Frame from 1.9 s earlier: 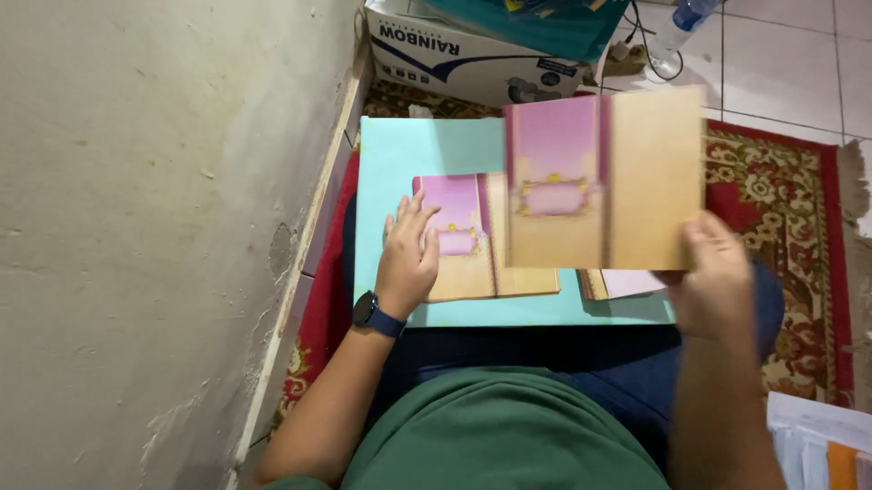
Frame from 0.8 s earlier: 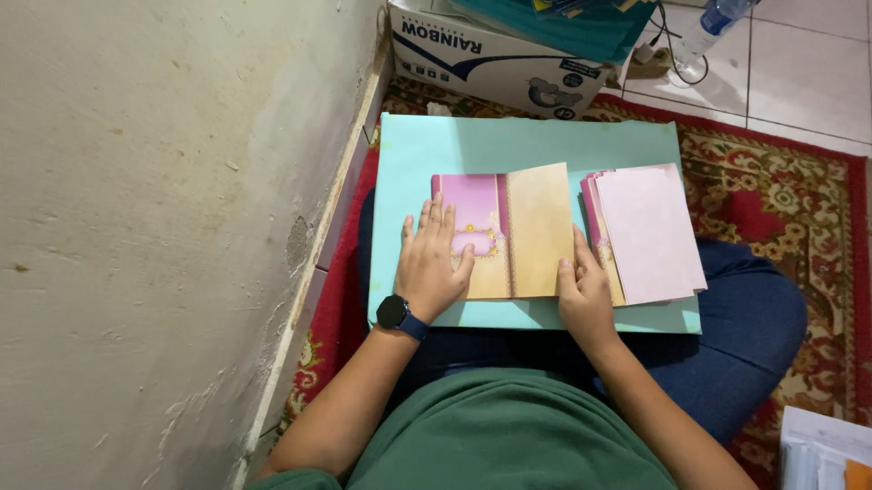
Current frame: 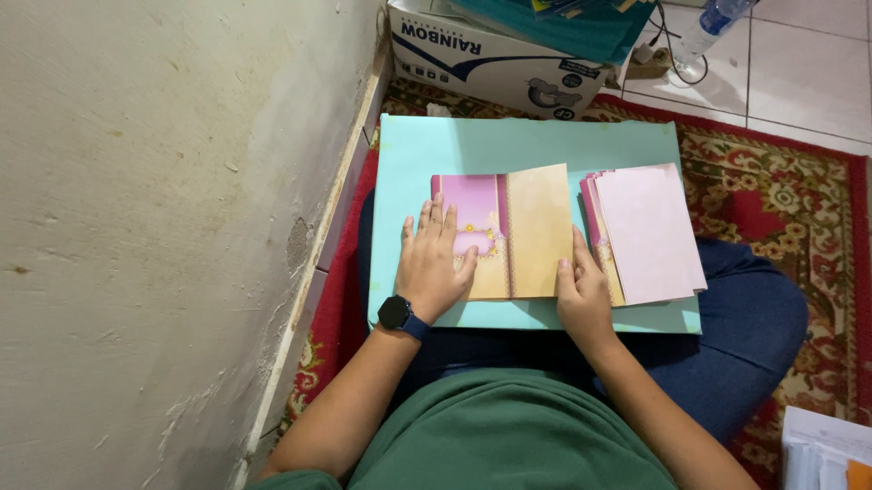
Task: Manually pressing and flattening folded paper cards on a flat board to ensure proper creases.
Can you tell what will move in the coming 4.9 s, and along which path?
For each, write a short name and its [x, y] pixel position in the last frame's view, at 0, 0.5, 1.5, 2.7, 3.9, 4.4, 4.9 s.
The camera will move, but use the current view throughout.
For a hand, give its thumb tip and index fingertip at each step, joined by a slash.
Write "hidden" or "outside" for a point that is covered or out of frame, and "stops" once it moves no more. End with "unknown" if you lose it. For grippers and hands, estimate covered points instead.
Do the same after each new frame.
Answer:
left hand: [473, 248]/[452, 208] [477, 250]/[453, 209] [476, 253]/[450, 210] [508, 215]/[495, 174] [507, 271]/[504, 229] [508, 232]/[498, 193] [500, 243]/[497, 202]
right hand: [565, 262]/[572, 223] [510, 272]/[497, 234] [492, 245]/[495, 202] [522, 246]/[530, 206] [520, 247]/[527, 207] [522, 248]/[529, 208] [507, 232]/[499, 186]

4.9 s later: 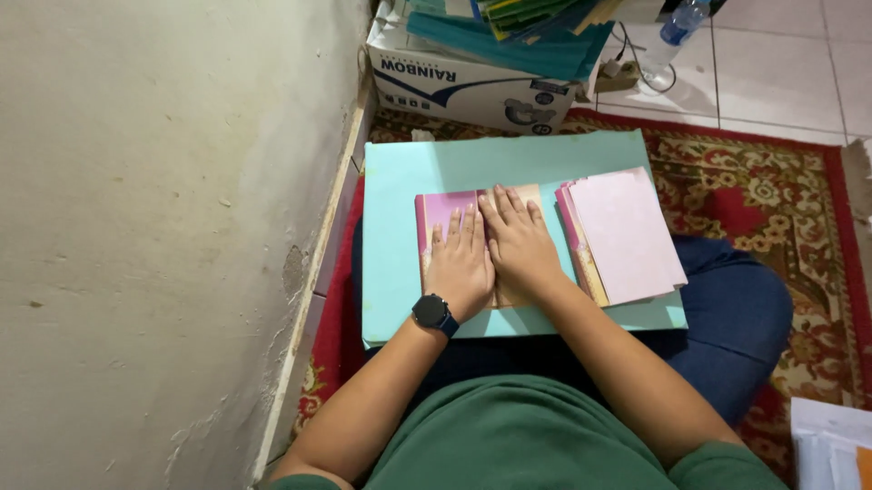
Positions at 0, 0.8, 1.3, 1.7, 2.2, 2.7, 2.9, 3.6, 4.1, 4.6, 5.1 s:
pink and gold folded card: [625, 237] [625, 237] [625, 237] [625, 237] [625, 237] [625, 237] [625, 237] [625, 237] [620, 250] [514, 235] [500, 246]
left hand: [487, 252]/[481, 213] [488, 230]/[485, 197] [491, 242]/[487, 208] [498, 269]/[495, 231] [500, 220]/[492, 184] [498, 284]/[497, 242] [503, 276]/[500, 235] [504, 252]/[499, 213] [451, 263]/[449, 221] [429, 253]/[423, 217] [437, 252]/[431, 218]
right hand: [493, 242]/[482, 198] [499, 256]/[499, 220] [500, 256]/[499, 220] [501, 257]/[501, 220] [510, 260]/[505, 217] [511, 257]/[508, 217] [511, 260]/[508, 217] [581, 280]/[621, 241] [665, 260]/[663, 239] [568, 255]/[562, 248] [558, 264]/[568, 228]

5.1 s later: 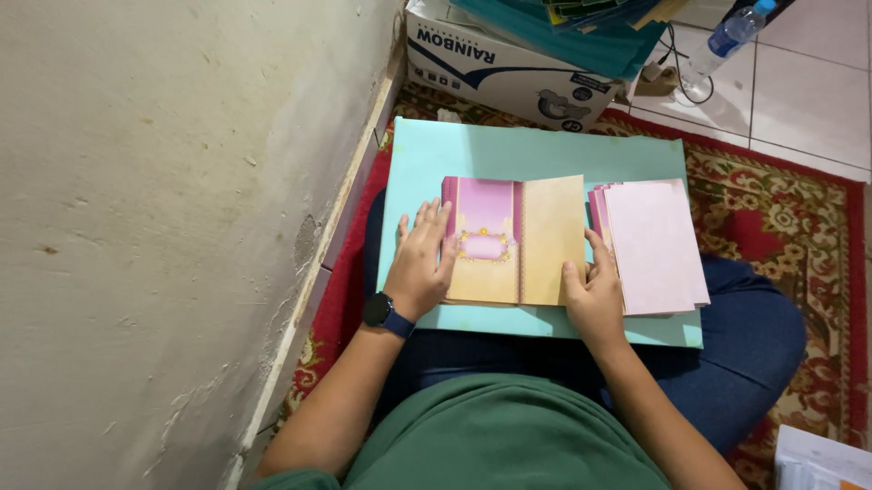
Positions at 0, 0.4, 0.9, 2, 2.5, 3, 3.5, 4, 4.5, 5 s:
pink and gold folded card: [518, 241] [514, 241] [513, 242] [506, 242] stops
left hand: [454, 239]/[450, 203] [464, 252]/[453, 213] [465, 254]/[452, 212] [467, 256]/[457, 218] [482, 254]/[485, 229] [500, 255]/[495, 223] [517, 228]/[507, 191] [517, 260]/[510, 222] [516, 217]/[506, 177] [509, 290]/[511, 245]
right hand: [573, 267]/[588, 232] [564, 267]/[579, 225] [562, 267]/[579, 224] [503, 260]/[503, 237] [516, 265]/[506, 238] [510, 233]/[504, 191] [524, 264]/[523, 219] stops

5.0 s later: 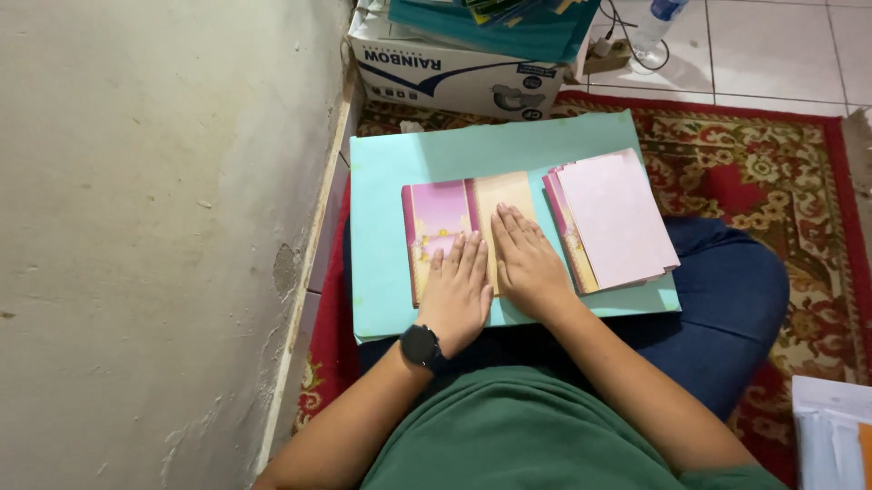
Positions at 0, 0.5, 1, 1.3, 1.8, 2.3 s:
left hand: [491, 284]/[485, 240] [490, 240]/[483, 201] [485, 243]/[479, 205] [485, 251]/[479, 211] [483, 262]/[481, 221] [484, 258]/[481, 219]
right hand: [504, 260]/[493, 214] [500, 261]/[493, 217] [504, 262]/[492, 218] [502, 260]/[493, 217] [565, 255]/[593, 210] [613, 251]/[628, 222]

